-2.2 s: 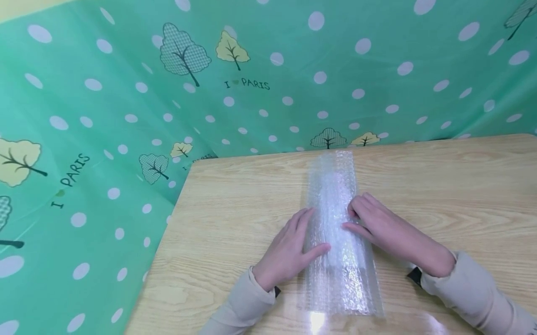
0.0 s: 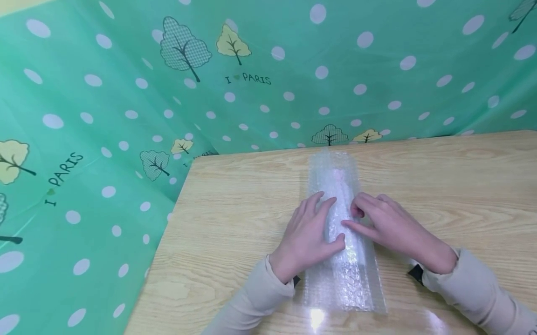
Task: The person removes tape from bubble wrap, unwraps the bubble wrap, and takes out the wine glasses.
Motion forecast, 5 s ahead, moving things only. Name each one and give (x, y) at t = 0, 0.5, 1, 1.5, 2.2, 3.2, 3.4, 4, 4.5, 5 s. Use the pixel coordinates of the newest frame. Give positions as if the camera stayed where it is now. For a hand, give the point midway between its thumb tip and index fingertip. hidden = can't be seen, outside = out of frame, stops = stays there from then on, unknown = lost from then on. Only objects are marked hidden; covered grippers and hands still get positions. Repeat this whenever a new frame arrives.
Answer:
left hand: (337, 217) (334, 220) (328, 218) (322, 216) (310, 215) (304, 215) (307, 214) (307, 215) (307, 210) (301, 206)

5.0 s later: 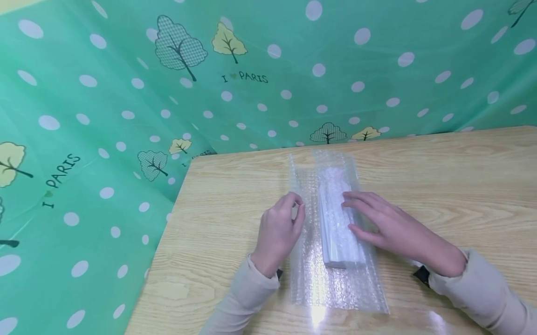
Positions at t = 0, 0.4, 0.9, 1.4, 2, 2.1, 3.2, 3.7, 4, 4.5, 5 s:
clear bubble wrap sheet: (334, 234) (332, 234) (333, 234) (333, 234) (334, 234) (336, 234) (340, 235) (340, 236) (343, 236) (346, 236) (348, 236)
left hand: (299, 206) (297, 206) (295, 208) (287, 210) (281, 211) (280, 211) (269, 208) (265, 210) (265, 211) (265, 214) (260, 216)
right hand: (345, 219) (347, 212) (352, 211) (357, 209) (367, 210) (371, 209) (382, 202) (388, 197) (395, 197) (406, 194) (419, 199)

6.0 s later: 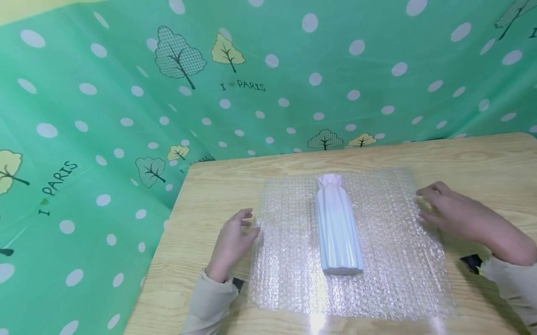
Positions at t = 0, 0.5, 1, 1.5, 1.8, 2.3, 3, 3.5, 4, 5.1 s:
left hand: (252, 219) (263, 209) (280, 202) (300, 201) (310, 201) (323, 210) (322, 210) (322, 210) (322, 209) (322, 203)
right hand: (417, 205) (402, 192) (378, 193) (354, 197) (348, 198) (341, 200) (341, 202) (340, 203) (340, 202) (345, 195)

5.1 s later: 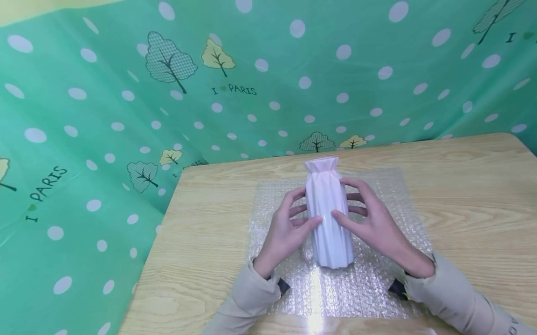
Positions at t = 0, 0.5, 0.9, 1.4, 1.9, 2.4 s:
white ribbed vase: (329, 214) (328, 207) (328, 205) stops

